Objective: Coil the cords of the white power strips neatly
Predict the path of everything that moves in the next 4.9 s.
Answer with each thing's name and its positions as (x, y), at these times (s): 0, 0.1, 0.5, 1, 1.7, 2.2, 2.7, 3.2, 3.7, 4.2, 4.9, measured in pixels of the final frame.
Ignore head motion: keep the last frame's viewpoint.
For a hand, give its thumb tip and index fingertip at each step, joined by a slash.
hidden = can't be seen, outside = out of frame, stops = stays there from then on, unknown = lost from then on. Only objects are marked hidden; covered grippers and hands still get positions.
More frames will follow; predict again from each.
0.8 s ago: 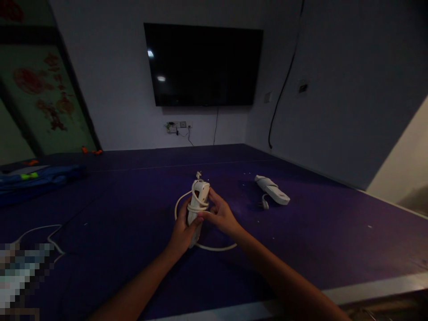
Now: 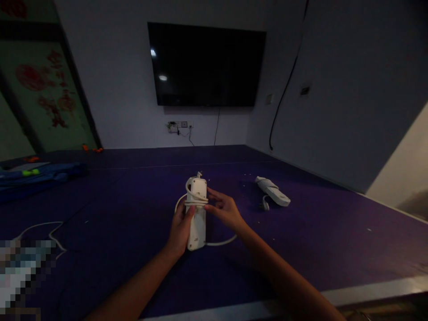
white power strip with cord: (197, 214) (198, 214) (199, 217) (199, 214) (197, 219) (197, 223) (199, 219) (200, 216) stops
left hand: (195, 207)/(194, 200) (195, 206)/(196, 200) (195, 205)/(200, 204) (196, 207)/(195, 198) (189, 203)/(201, 210) (191, 204)/(204, 212) (192, 202)/(204, 207) (195, 214)/(199, 200) (195, 209)/(199, 206) (191, 204)/(195, 205) (185, 201)/(205, 210)
right hand: (204, 208)/(205, 190) (203, 208)/(203, 190) (205, 209)/(200, 204) (201, 216)/(201, 206) (205, 210)/(202, 197) (206, 217)/(197, 194) (201, 214)/(204, 187) (198, 216)/(207, 186) (197, 214)/(205, 186) (205, 212)/(203, 190) (203, 210)/(202, 190)

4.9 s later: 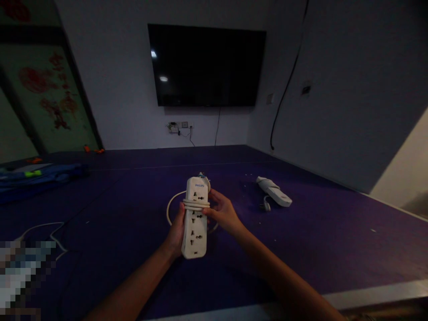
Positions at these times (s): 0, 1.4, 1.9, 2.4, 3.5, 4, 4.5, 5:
left hand: (184, 201)/(204, 211) (187, 202)/(190, 203) (184, 202)/(196, 205) unknown
right hand: (202, 211)/(201, 191) (200, 211)/(197, 199) (204, 208)/(202, 202) (203, 213)/(209, 198) (198, 217)/(212, 182) (203, 209)/(206, 185) (205, 213)/(204, 188) (209, 215)/(198, 197)

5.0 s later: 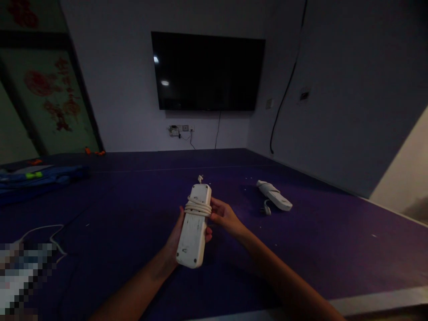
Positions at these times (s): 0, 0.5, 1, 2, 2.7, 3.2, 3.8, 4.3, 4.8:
white power strip with cord: (195, 224) (197, 221) (198, 219) (194, 214) (196, 220) stops
left hand: (185, 208)/(206, 219) (187, 205)/(200, 217) (196, 211)/(200, 218) (189, 208)/(198, 209) (189, 206)/(205, 217) (189, 207)/(209, 219) (199, 214)/(202, 210) (197, 211)/(200, 211) (193, 210)/(199, 215)
right hand: (211, 219)/(199, 201) (208, 216)/(201, 200) (205, 215)/(201, 197) (204, 215)/(202, 192) (203, 218)/(207, 189) (203, 219)/(209, 191) (199, 222)/(211, 189) (200, 223)/(213, 187) (201, 218)/(209, 188)

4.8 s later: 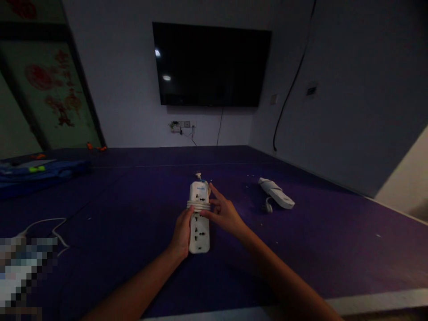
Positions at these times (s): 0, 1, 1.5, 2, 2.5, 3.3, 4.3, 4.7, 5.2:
left hand: (194, 206)/(200, 211) (188, 202)/(210, 212) (189, 204)/(213, 221) (191, 204)/(211, 220) (194, 207)/(208, 212) (201, 211)/(206, 211) (187, 203)/(209, 213) (189, 204)/(207, 213) (195, 207)/(201, 211)
right hand: (202, 214)/(210, 185) (211, 213)/(207, 191) (215, 218)/(206, 200) (211, 222)/(205, 203) (208, 217)/(210, 186) (201, 220)/(212, 185) (207, 213)/(209, 185) (207, 211)/(212, 184) (202, 219)/(209, 189)

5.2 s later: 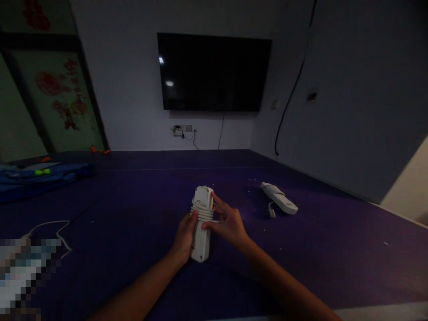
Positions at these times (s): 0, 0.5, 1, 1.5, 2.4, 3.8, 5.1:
white power strip with cord: (202, 223) (198, 221) (200, 224) (204, 221) (202, 222) (193, 218) (199, 220)
left hand: (197, 211)/(203, 215) (189, 206)/(206, 211) (191, 208)/(207, 222) (199, 212)/(208, 213) (191, 208)/(211, 218) (182, 204)/(201, 217) (195, 220)/(204, 227)
right hand: (205, 223)/(211, 193) (207, 216)/(208, 194) (207, 223)/(201, 196) (202, 224)/(213, 189) (206, 221)/(212, 186) (218, 218)/(207, 204) (207, 225)/(203, 211)

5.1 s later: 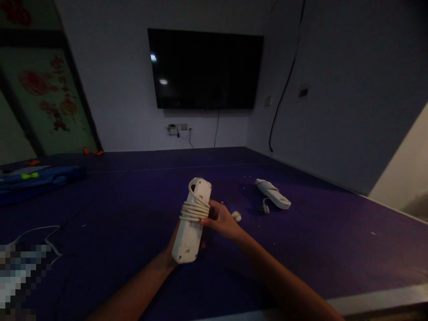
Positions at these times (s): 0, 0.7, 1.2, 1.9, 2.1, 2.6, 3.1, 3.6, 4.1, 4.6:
white power strip with cord: (193, 219) (198, 211) (198, 215) (192, 219) (193, 221) (197, 216) (193, 216) (193, 217) (196, 218) (201, 219)
left hand: (189, 219)/(198, 226) (189, 208)/(197, 211) (197, 213)/(197, 209) (183, 208)/(199, 218) (183, 210)/(201, 222) (188, 209)/(200, 213) (186, 208)/(199, 213) (181, 206)/(201, 213) (182, 208)/(204, 215) (200, 216)/(201, 212)
right hand: (200, 224)/(196, 210) (201, 218)/(200, 204) (198, 219)/(198, 203) (203, 223)/(197, 192) (204, 228)/(194, 194) (196, 224)/(207, 187) (196, 221)/(209, 186) (196, 220)/(206, 189) (195, 221)/(197, 200) (201, 218)/(200, 203)

